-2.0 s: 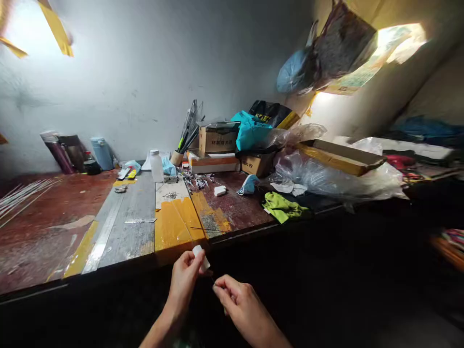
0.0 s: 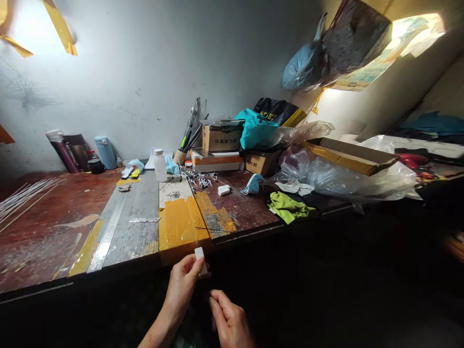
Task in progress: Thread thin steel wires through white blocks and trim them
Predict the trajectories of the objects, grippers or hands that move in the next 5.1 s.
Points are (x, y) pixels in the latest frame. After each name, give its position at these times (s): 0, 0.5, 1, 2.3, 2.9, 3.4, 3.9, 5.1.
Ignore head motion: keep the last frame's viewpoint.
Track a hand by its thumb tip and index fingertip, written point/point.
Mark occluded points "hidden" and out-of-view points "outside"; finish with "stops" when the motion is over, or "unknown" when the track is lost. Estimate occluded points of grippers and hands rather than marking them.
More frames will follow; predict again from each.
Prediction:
small white block: (201, 260) (198, 255) (197, 254) (201, 256) (197, 256) (196, 259) (193, 246) (217, 290)
long thin steel wire: (207, 284) (203, 276) (203, 275) (208, 285) (202, 276) (202, 278) (184, 219) (253, 307)
left hand: (205, 257)/(207, 260) (202, 249)/(205, 258) (201, 248)/(203, 260) (205, 253)/(208, 257) (201, 251)/(202, 262) (199, 252)/(202, 261) (194, 245)/(202, 240) (191, 300)/(216, 280)
right hand: (210, 296)/(205, 308) (206, 284)/(207, 293) (201, 284)/(206, 289) (212, 306)/(211, 325) (203, 285)/(205, 292) (204, 282)/(201, 293) (227, 306)/(221, 296) outside

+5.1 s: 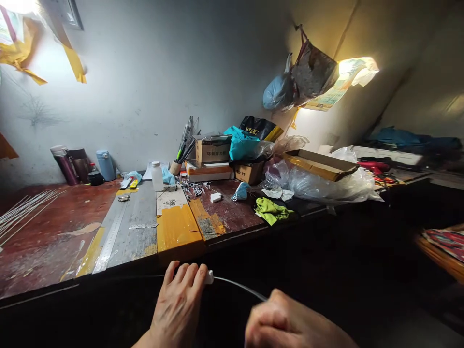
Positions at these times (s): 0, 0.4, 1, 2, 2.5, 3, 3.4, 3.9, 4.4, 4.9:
small white block: (209, 277) (219, 292) (235, 316) (192, 293) (193, 292) (194, 293) (188, 298) (180, 300) (185, 299) (190, 284)
long thin steel wire: (236, 284) (226, 278) (213, 270) (172, 247) (173, 246) (174, 247) (168, 250) (159, 249) (165, 248) (179, 244)
short thin dark needle tool: (204, 232) (204, 232) (204, 232) (200, 233) (201, 238) (210, 239) (201, 245) (193, 242) (198, 241) (201, 229)
left hand: (187, 286)/(208, 270) (241, 328)/(244, 319) (227, 306)/(228, 291) (190, 285)/(191, 280) (193, 285)/(191, 280) (194, 286)/(192, 281) (188, 291)/(188, 285) (179, 292)/(180, 286) (185, 292)/(185, 286) (191, 277)/(191, 272)
right hand: (248, 322)/outside (240, 282)/(228, 279) (204, 252)/(207, 255) (218, 233)/(207, 235) (220, 236)/(211, 240) (224, 241)/(215, 242) (215, 259)/(205, 262) (210, 252)/(206, 250) (215, 247)/(207, 250) (215, 234)/(207, 232)

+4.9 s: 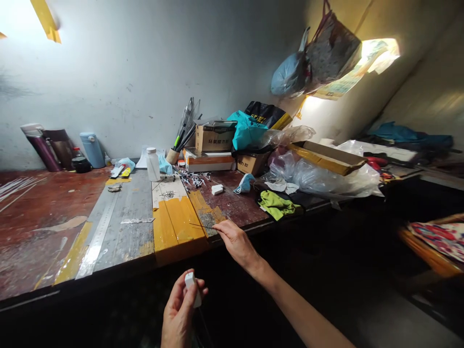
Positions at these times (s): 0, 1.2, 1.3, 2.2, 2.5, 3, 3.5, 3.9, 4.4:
small white block: (193, 289) (202, 258) (202, 258) (199, 257) (201, 258) (198, 258) (201, 260) (199, 255) (202, 257)
long thin steel wire: (178, 243) (208, 283) (208, 283) (207, 279) (208, 281) (205, 279) (207, 282) (207, 285) (208, 280)
left hand: (194, 282)/(193, 273) (205, 253)/(206, 256) (205, 253)/(206, 256) (203, 250)/(202, 255) (205, 252)/(204, 257) (202, 251)/(201, 255) (204, 252)/(204, 257) (201, 248)/(202, 252) (207, 253)/(204, 256)
right hand: (219, 231)/(210, 229) (217, 303)/(215, 314) (215, 300)/(213, 310) (205, 278)/(207, 288) (206, 281)/(206, 290) (205, 282)/(204, 290) (207, 283)/(206, 297) (214, 306)/(213, 322) (209, 278)/(205, 292)

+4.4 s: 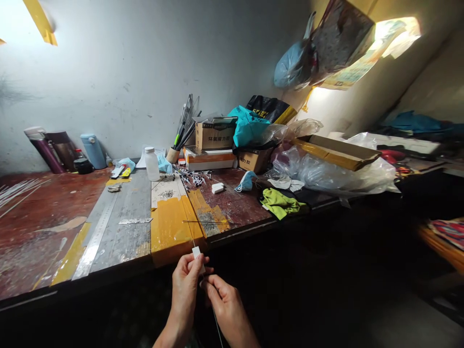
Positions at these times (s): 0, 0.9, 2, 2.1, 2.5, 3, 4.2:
small white block: (199, 258) (196, 259) (170, 215) (156, 207) (148, 291) (151, 293) (157, 272)
long thin steel wire: (204, 281) (202, 281) (173, 251) (147, 248) (170, 261) (168, 265) (166, 241)
left hand: (203, 254)/(201, 257) (198, 251)/(199, 256) (173, 206)/(175, 208) (163, 204)/(167, 206) (154, 290)/(160, 292) (156, 289)/(161, 291) (160, 262)/(167, 268)
right hand: (205, 280)/(202, 294) (201, 280)/(198, 289) (173, 272)/(173, 281) (178, 259)/(173, 261) (193, 238)/(186, 229) (183, 240)/(182, 243) (170, 214)/(171, 215)

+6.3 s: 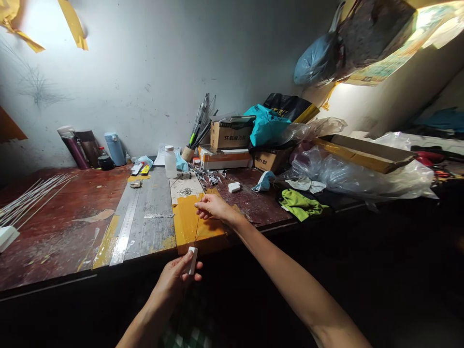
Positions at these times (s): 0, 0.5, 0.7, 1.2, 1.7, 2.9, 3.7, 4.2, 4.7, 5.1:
small white block: (191, 260) (195, 261) (191, 256) (171, 246) (145, 283) (178, 265) (182, 257) (184, 257) (119, 280) (109, 285)
long thin steel wire: (196, 231) (199, 232) (198, 228) (184, 218) (160, 249) (185, 239) (187, 232) (188, 231) (132, 243) (118, 252)
left hand: (194, 250)/(199, 257) (197, 250)/(201, 258) (194, 249)/(197, 253) (176, 241)/(178, 246) (146, 281)/(156, 281) (183, 264)/(186, 265) (187, 253)/(189, 255) (189, 252)/(190, 257) (125, 270)/(127, 282) (114, 272)/(116, 289)
right hand: (194, 205)/(199, 208) (196, 209)/(201, 212) (199, 203)/(205, 206) (192, 193)/(197, 201) (165, 223)/(165, 225) (183, 217)/(187, 222) (186, 213)/(189, 216) (185, 214)/(194, 217) (151, 226)/(147, 228) (128, 239)/(123, 236)

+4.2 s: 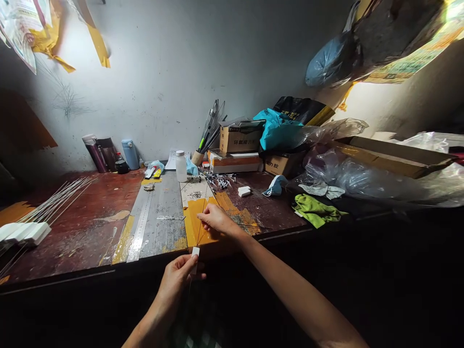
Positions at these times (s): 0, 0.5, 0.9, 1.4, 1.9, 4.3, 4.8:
small white block: (194, 259) (135, 276) (126, 281) (127, 281) (128, 278) (184, 327) hidden
long thin steel wire: (199, 234) (147, 243) (134, 251) (132, 254) (133, 254) (158, 267) (150, 251)
left hand: (200, 254)/(200, 260) (141, 267)/(142, 279) (131, 269)/(132, 285) (131, 271)/(131, 285) (133, 269)/(132, 282) (149, 213)/(148, 211) (152, 222)/(152, 220)
right hand: (195, 217)/(204, 221) (164, 227)/(160, 229) (142, 239)/(138, 236) (139, 241)/(137, 236) (135, 243)/(136, 241) unknown

